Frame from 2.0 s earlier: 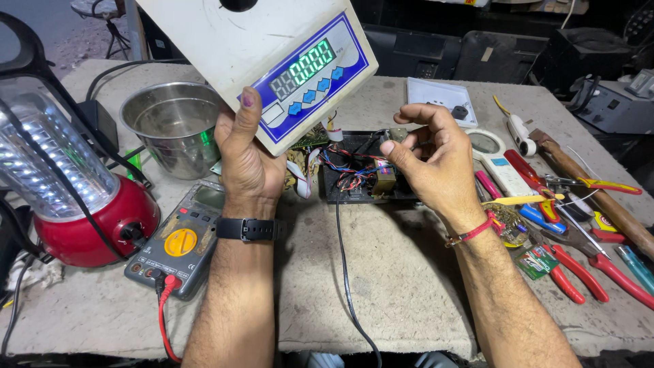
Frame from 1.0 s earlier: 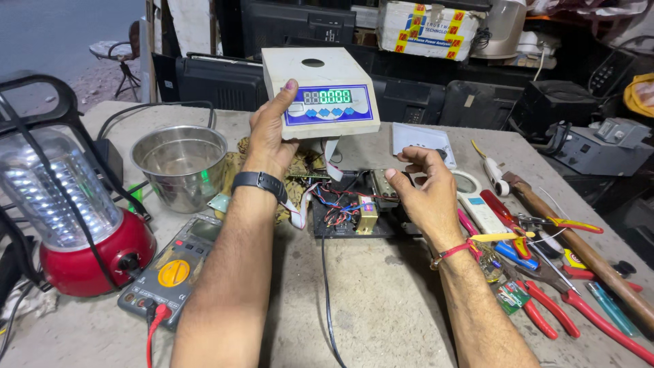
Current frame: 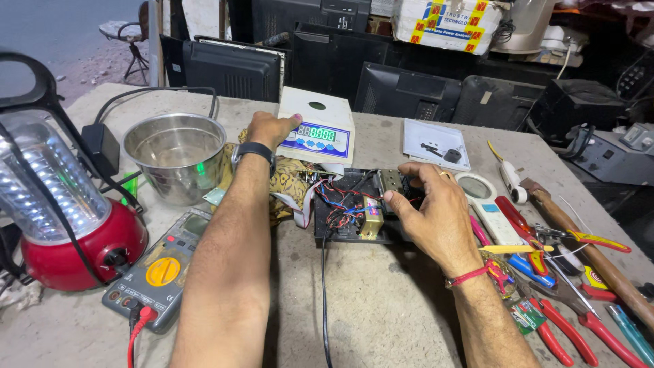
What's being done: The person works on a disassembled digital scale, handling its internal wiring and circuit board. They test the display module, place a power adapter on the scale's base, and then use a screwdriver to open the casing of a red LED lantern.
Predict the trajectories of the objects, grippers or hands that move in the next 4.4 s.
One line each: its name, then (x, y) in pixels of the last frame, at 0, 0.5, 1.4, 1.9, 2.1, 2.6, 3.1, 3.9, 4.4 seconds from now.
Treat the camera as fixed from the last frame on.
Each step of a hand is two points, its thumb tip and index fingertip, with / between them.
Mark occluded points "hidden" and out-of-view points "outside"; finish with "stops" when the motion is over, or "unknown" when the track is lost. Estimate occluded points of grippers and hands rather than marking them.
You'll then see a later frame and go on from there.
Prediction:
green circuit board with ribbon cables: (307, 174) (307, 174) (303, 173) (301, 163) (293, 158) (291, 163) (286, 174) (287, 177) (303, 169)
left hand: (301, 117)/(282, 124) (285, 117)/(280, 108) (305, 159)/(305, 151) (293, 150)/(299, 146) (285, 146)/(286, 143) (276, 153)/(277, 149) (265, 177)/(268, 174) (278, 166)/(266, 155) (322, 187)/(283, 151)
right hand: (387, 195)/(405, 169) (387, 196)/(405, 170) (376, 199)/(389, 178) (368, 196)/(379, 180) (363, 198)/(374, 182) (364, 202)/(374, 184) (365, 201)/(375, 184) (373, 198)/(384, 180) (374, 198)/(387, 181)

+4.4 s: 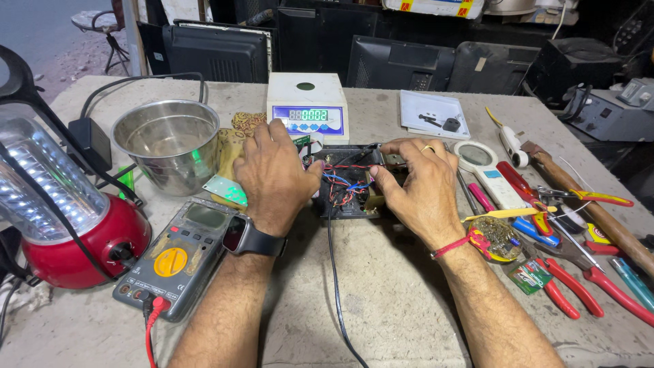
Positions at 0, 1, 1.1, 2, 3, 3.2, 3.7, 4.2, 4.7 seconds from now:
left hand: (321, 166)/(278, 131) (285, 163)/(285, 143) (285, 160)/(285, 140) (294, 165)/(282, 148) (299, 168)/(292, 156) (297, 168)/(291, 157) (298, 171)/(292, 159) (299, 168)/(295, 166) (301, 158)/(288, 154)
right hand: (374, 173)/(386, 154) (331, 161)/(318, 131) (322, 164)/(304, 134) (303, 166)/(297, 146) (311, 157)/(300, 143) (310, 156)/(302, 142) (310, 156)/(308, 143) (308, 162)/(311, 148) (363, 175)/(363, 144)

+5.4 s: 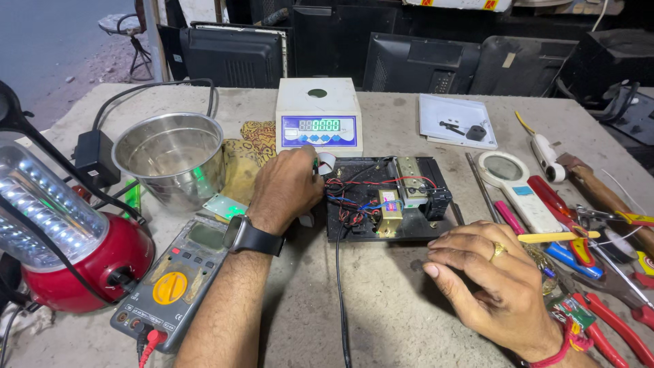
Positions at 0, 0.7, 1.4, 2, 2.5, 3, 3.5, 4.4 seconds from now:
green circuit board with ribbon cables: (316, 167) (316, 167) (317, 168) (313, 168) (308, 170) (306, 168) stops
left hand: (312, 174)/(309, 164) (314, 177)/(313, 166) (312, 177)/(308, 170) (315, 180)/(312, 147) (290, 165)/(303, 148) (289, 165)/(298, 149) (283, 157)/(294, 143) (288, 162)/(293, 144)
right hand: (428, 267)/(435, 257) (428, 263)/(435, 254) (429, 264)/(436, 255) (429, 264)/(435, 253) (430, 265)/(437, 256) (436, 264)/(442, 255) (450, 239)/(478, 195) (419, 215)/(445, 187)

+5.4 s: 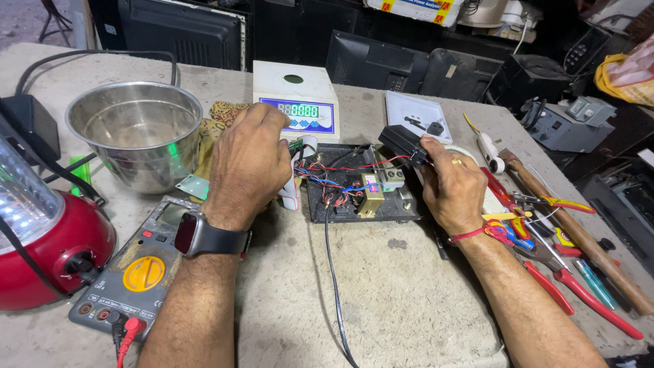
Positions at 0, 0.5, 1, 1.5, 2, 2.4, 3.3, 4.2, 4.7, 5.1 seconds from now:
black box-shaped power adapter: (405, 144) (389, 142) stops
left hand: (277, 141)/(283, 122) (274, 142)/(282, 124) (275, 143)/(281, 126) (272, 144)/(280, 124) (268, 141)/(279, 124) stops
right hand: (428, 167)/(426, 139) (410, 164)/(406, 138) (413, 165)/(412, 132) (420, 163)/(425, 133) (421, 165)/(428, 134) (421, 167)/(430, 136) (418, 167)/(426, 140) stops

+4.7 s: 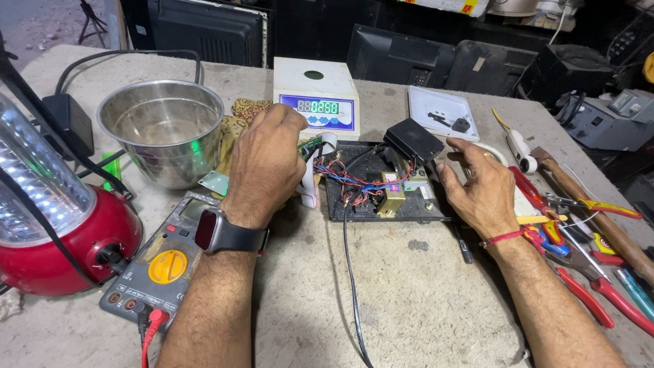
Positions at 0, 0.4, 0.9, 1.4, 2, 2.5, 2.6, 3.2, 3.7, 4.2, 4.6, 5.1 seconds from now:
right hand: (441, 167)/(451, 142) (437, 168)/(449, 139) (441, 155)/(430, 130) (422, 168)/(416, 139) (414, 172)/(416, 138) (413, 174)/(416, 137) (412, 175)/(418, 134) (409, 181)/(417, 139) (406, 182)/(418, 139) stops

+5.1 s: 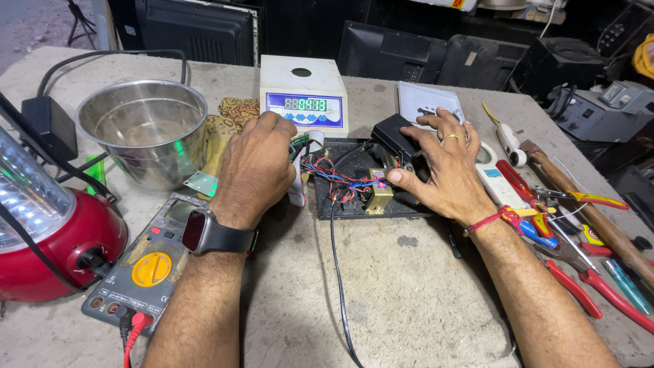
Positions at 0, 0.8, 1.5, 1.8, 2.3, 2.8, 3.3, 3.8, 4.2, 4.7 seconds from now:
right hand: (392, 182)/(406, 136) (389, 185)/(405, 138) (386, 185)/(404, 138) (385, 185)/(404, 138) (423, 155)/(435, 115) (444, 138)/(442, 123) (408, 132)/(431, 111) (393, 148)/(435, 109) (422, 120)/(446, 99) (390, 145)/(427, 111)

